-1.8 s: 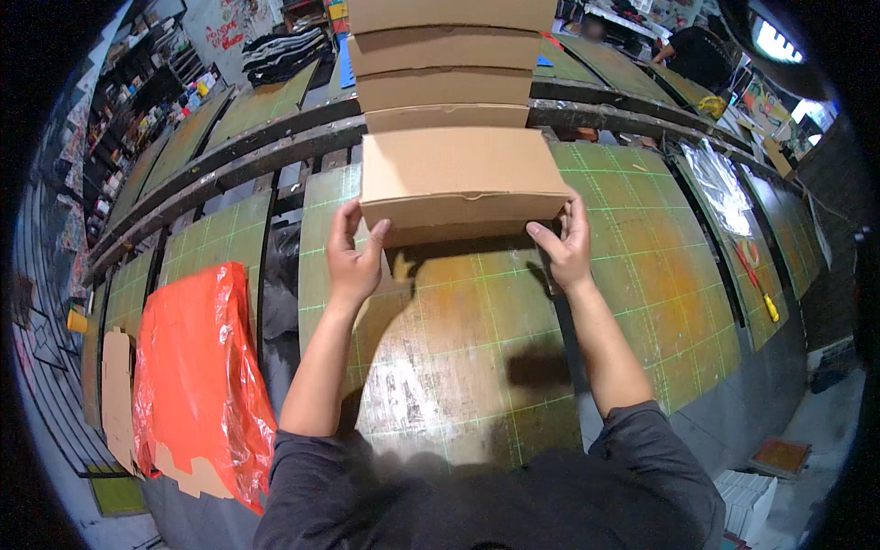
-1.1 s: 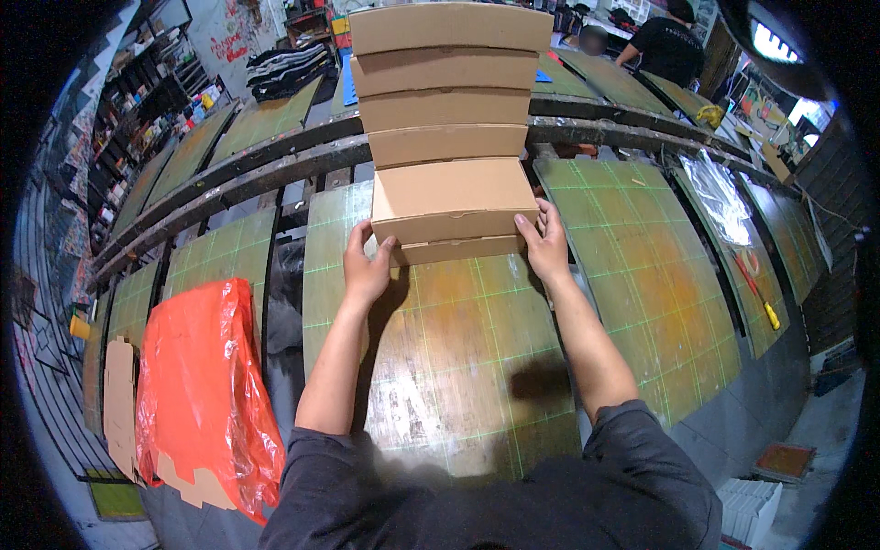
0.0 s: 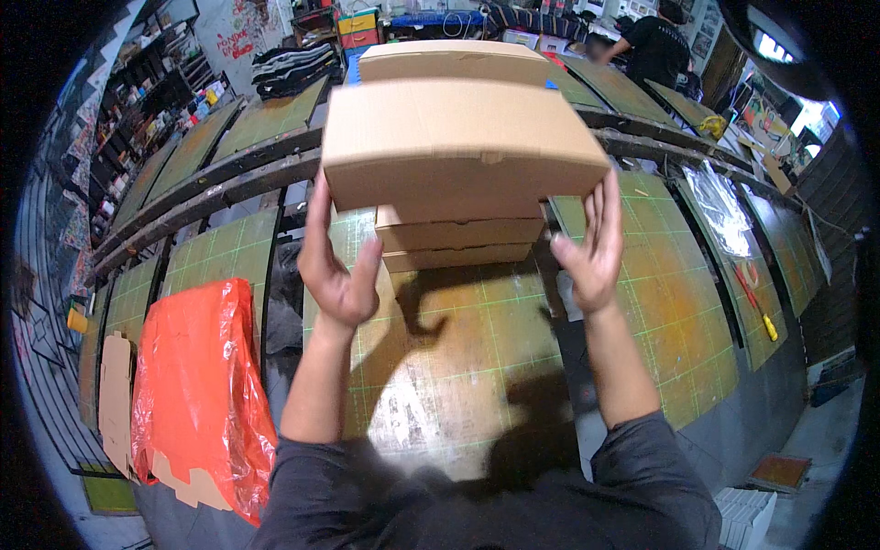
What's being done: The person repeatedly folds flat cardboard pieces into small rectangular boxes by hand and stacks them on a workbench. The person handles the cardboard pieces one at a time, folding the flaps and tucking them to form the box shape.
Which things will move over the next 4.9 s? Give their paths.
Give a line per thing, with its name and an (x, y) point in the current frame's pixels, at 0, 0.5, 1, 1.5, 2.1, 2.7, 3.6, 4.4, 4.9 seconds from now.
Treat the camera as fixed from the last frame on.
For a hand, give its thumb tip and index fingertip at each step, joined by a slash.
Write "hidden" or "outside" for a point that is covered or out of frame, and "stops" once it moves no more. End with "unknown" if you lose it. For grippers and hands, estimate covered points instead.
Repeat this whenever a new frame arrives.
folded brown cardboard box: (465, 139) (464, 185) (461, 178) stops
folded brown cardboard box: (454, 60) (454, 60) (454, 60) (454, 66) (457, 69) (472, 66) stops
foldable cardboard box blank: (117, 401) (117, 401) (117, 401) (117, 401) (117, 401) (117, 401) (117, 401) (115, 404) (74, 381)
left hand: (371, 226)/(327, 168) (397, 237)/(372, 201) (368, 211)/(360, 187) (376, 80)/(357, 80) (386, 83)/(373, 76) (345, 268)/(296, 216) (177, 523)/(175, 517) (120, 430)/(121, 426) (70, 390)/(67, 378)
right hand: (555, 233)/(608, 164) (526, 241)/(562, 192) (550, 212)/(569, 176) (534, 84)/(539, 77) (532, 79)/(526, 74) (631, 160)/(622, 148) (233, 507)/(216, 475) (149, 483)/(141, 462) (205, 549)/(200, 536)

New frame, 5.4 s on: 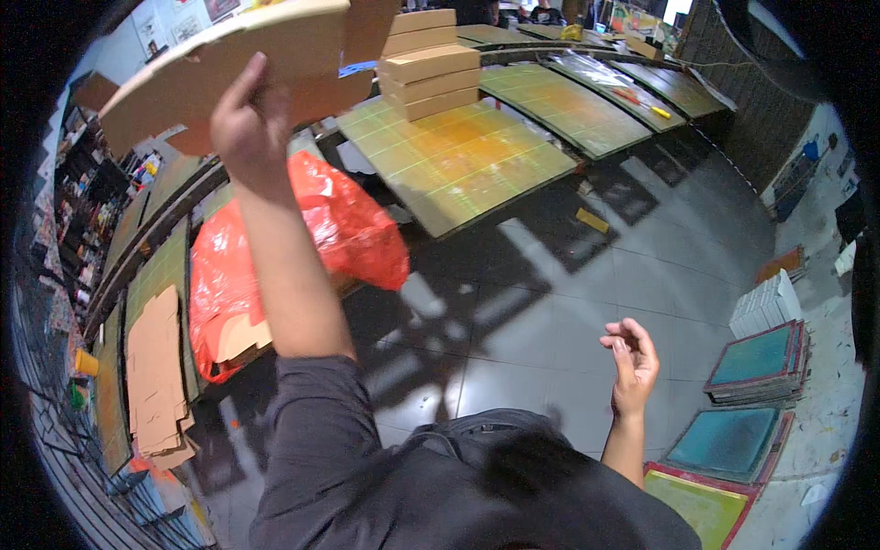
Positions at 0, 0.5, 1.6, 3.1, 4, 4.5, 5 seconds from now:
foldable cardboard box blank: (241, 76) (438, 180) (457, 175) (457, 178) (467, 171) (464, 176) (460, 176)
left hand: (250, 97)/(253, 73) (487, 210)/(482, 202) (412, 243)/(392, 217) (415, 241)/(412, 224) (426, 212)/(433, 203) (425, 215)/(433, 204) (423, 218)/(426, 208)
right hand: (611, 342)/(618, 317) (536, 253)/(544, 219) (543, 199)/(535, 191) (542, 201)/(537, 194) (543, 193)/(553, 169) (530, 179)/(530, 162) (525, 185)/(520, 175)

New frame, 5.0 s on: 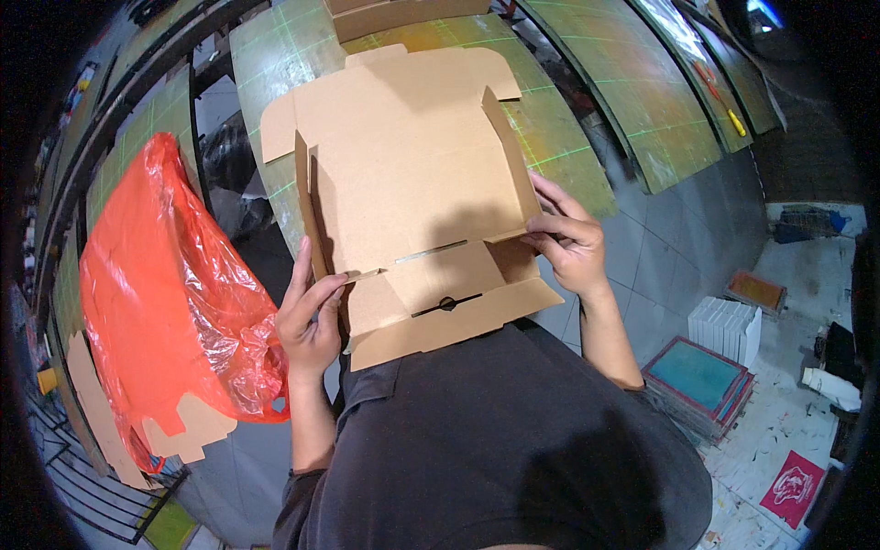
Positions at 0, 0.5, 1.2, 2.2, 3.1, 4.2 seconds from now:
foldable cardboard box blank: (410, 199) (412, 195) (402, 166) (406, 171) (414, 177) (423, 213)
left hand: (334, 287)/(339, 272) (361, 338)/(354, 264) (355, 259)/(334, 232) (385, 248)/(372, 214) (305, 180)/(316, 163) (289, 191)/(312, 175)
right hand: (526, 236)/(524, 221) (547, 279)/(526, 219) (511, 224)/(521, 192) (495, 243)/(494, 206) (530, 151)/(529, 130) (548, 179)/(524, 156)

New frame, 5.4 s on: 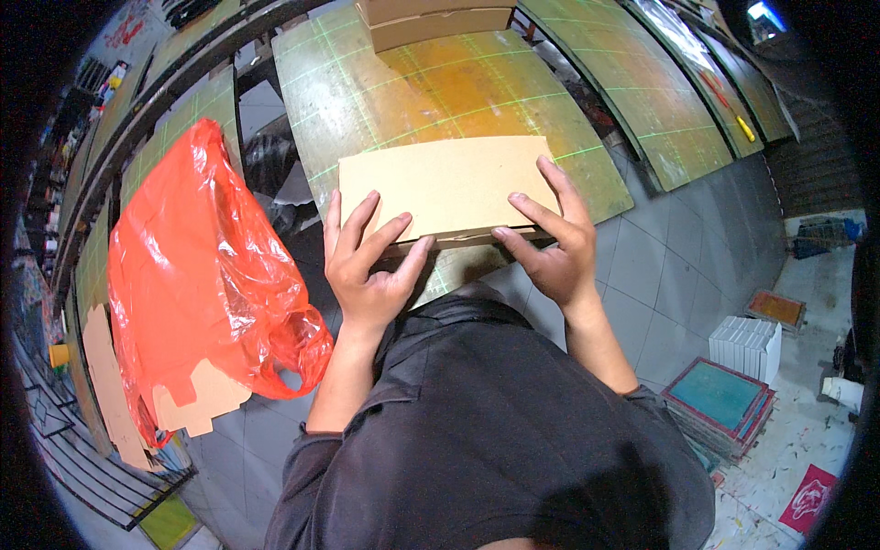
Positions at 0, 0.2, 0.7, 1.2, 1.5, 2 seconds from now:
foldable cardboard box blank: (447, 190) (446, 188) (454, 178) outside outside outside
left hand: (422, 243)/(404, 221) (419, 244)/(406, 226) (420, 236)/(335, 190) outside outside (166, 483)/(171, 487)
right hand: (501, 233)/(514, 198) (498, 235)/(513, 201) (514, 224)/(565, 164) outside outside (522, 124)/(556, 78)

